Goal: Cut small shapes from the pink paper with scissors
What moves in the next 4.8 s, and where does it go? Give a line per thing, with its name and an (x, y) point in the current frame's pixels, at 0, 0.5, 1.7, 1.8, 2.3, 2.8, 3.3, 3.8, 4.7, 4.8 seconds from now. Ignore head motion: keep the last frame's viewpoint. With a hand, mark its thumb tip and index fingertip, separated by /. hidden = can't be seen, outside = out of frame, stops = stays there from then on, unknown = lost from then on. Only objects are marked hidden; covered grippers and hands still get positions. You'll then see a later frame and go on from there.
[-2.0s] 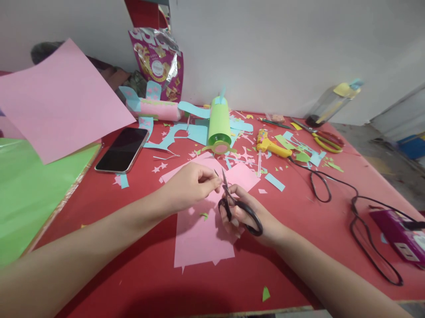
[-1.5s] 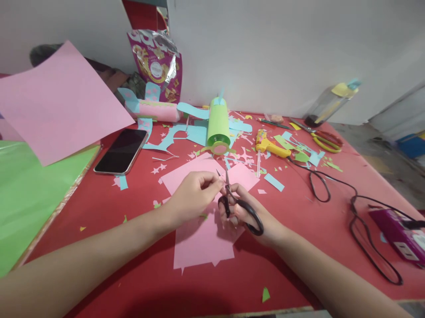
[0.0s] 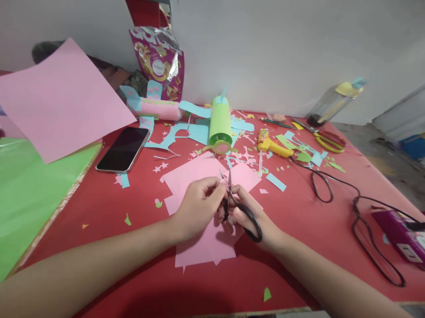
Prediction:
right hand: (236, 209)/(231, 202) (238, 209)/(231, 200) (233, 211)/(231, 205) (232, 212)/(230, 206) (233, 214)/(229, 207) (235, 214)/(227, 205) (232, 214)/(227, 207) (230, 214)/(226, 207) (223, 215)/(228, 208) (226, 211)/(230, 205)

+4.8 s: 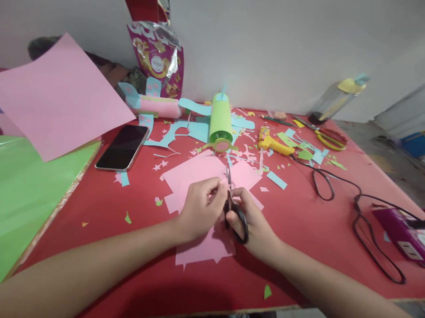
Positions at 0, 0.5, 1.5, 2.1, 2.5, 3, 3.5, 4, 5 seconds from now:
black-handled scissors: (231, 201) (252, 185) (253, 184) (253, 183) (254, 183) (254, 183) (249, 185) (231, 194) (233, 191)
small pink paper piece: (226, 182) (233, 193) (232, 194) (235, 193) (235, 193) (235, 193) (228, 179) (216, 155) (222, 170)
left hand: (225, 185)/(220, 203) (228, 195)/(221, 207) (228, 189)/(225, 201) (233, 195)/(226, 207) (233, 194)/(226, 206) (233, 194)/(227, 206) (227, 180)/(221, 193) (217, 158)/(212, 172) (219, 171)/(215, 184)
right hand: (227, 209)/(231, 203) (235, 192)/(248, 181) (236, 196)/(249, 182) (238, 193)/(250, 180) (239, 195)/(251, 181) (238, 194)/(251, 181) (237, 190)/(245, 182) (235, 206)/(232, 195) (243, 204)/(234, 195)

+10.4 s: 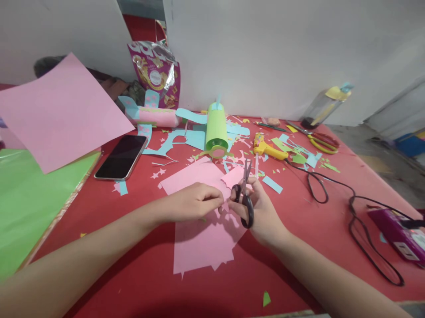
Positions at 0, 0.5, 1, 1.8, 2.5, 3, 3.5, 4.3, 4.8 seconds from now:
black-handled scissors: (243, 192) (243, 191) (244, 191) (244, 190) (244, 190) (244, 190) (244, 190) (227, 201) (227, 199)
small pink paper piece: (225, 204) (227, 205) (226, 204) (227, 204) (228, 205) (227, 204) (227, 203) (217, 178) (220, 181)
left hand: (224, 202)/(213, 215) (221, 206)/(215, 217) (225, 204)/(214, 215) (225, 205)/(219, 215) (226, 207)/(222, 213) (226, 204)/(219, 215) (224, 203)/(219, 215) (214, 178)/(213, 188) (215, 183)/(215, 193)
right hand: (228, 205)/(241, 188) (229, 204)/(243, 188) (229, 203)/(243, 186) (229, 202)/(244, 186) (229, 203)/(244, 186) (230, 204)/(243, 186) (229, 204)/(243, 187) (230, 208)/(227, 200) (230, 208)/(229, 200)

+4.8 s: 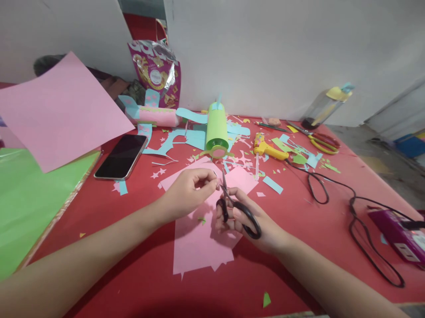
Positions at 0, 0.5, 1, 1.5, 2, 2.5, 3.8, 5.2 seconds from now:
black-handled scissors: (228, 200) (227, 201) (225, 201) (226, 200) (227, 200) (227, 200) (225, 203) (243, 191)
small pink paper piece: (220, 181) (218, 183) (217, 183) (219, 182) (219, 182) (219, 182) (219, 189) (227, 203)
left hand: (215, 183)/(215, 193) (214, 183)/(210, 193) (214, 184)/(211, 194) (216, 183)/(211, 194) (218, 182)/(212, 194) (218, 182)/(214, 194) (220, 189)/(215, 203) (224, 204)/(226, 216)
right hand: (230, 209)/(229, 201) (228, 207)/(226, 203) (228, 208)/(226, 205) (229, 206)/(227, 203) (229, 206)/(228, 202) (229, 207)/(228, 202) (226, 208)/(224, 202) (229, 201)/(241, 186)

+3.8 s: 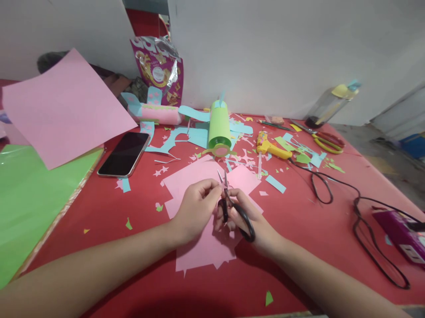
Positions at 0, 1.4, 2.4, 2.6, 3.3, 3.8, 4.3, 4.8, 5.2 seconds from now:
black-handled scissors: (228, 201) (247, 190) (244, 190) (244, 190) (245, 190) (241, 191) (233, 199) stops
small pink paper piece: (222, 187) (230, 202) (230, 201) (230, 201) (231, 201) (221, 179) (222, 176) (224, 186) (225, 188)
left hand: (223, 188)/(218, 201) (227, 203)/(229, 215) (227, 202)/(224, 216) (228, 201)/(223, 215) (229, 203)/(223, 215) (218, 179)/(217, 189) (220, 178)/(214, 191) (224, 185)/(218, 198) (225, 187)/(223, 200)
right hand: (230, 207)/(227, 200) (232, 200)/(245, 185) (230, 203)/(242, 186) (230, 203)/(242, 185) (232, 202)/(243, 186) (234, 196)/(240, 189) (227, 210)/(232, 199) (228, 213)/(231, 198) (230, 212)/(231, 198)

